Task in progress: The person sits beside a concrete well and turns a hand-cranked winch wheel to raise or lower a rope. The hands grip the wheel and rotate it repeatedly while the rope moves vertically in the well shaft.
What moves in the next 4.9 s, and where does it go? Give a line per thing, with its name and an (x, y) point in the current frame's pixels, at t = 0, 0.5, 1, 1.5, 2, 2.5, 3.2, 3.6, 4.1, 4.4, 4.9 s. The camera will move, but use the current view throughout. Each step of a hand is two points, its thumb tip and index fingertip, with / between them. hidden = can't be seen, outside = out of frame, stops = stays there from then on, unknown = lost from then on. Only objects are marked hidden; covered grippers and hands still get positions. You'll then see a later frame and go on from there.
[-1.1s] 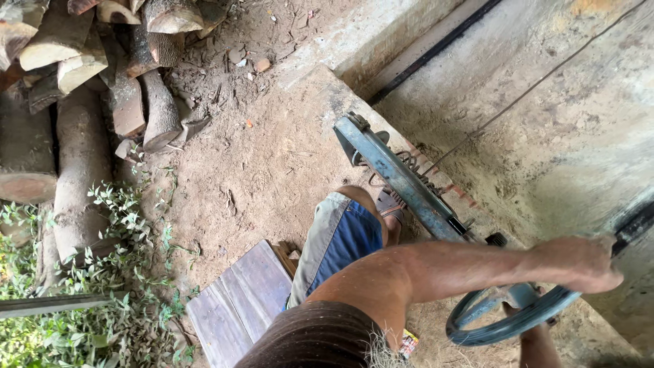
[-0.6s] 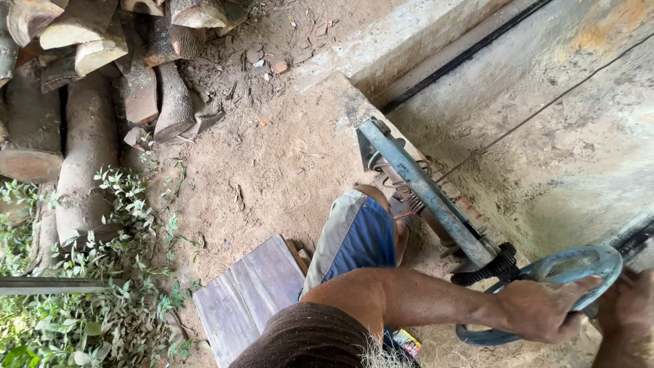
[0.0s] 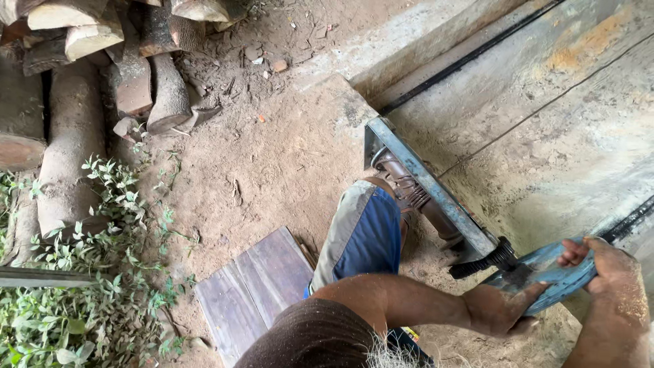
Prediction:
blue metal winch handwheel: (539, 278) (548, 281) (541, 282) (544, 285) (544, 286) (550, 290) (556, 281) (555, 281) (563, 286) (558, 290) (549, 286)
left hand: (530, 328)/(542, 287) (502, 337)/(507, 306) (483, 296)/(486, 294) (626, 262)/(587, 266) (602, 293)/(587, 292) (597, 312)/(596, 271) (567, 322)/(569, 283) (560, 323)/(564, 287) (553, 335)/(557, 302) (550, 304)/(546, 300) (570, 258)/(556, 257)
right hand: (591, 234)/(581, 237) (583, 255)/(586, 254) (560, 277)/(586, 273) (528, 296)/(553, 296) (541, 316)/(537, 300) (633, 351)/(582, 320) (630, 261)/(628, 265) (608, 251)/(603, 250) (609, 266)/(620, 268) (599, 272)/(611, 270) (577, 282)/(594, 269)

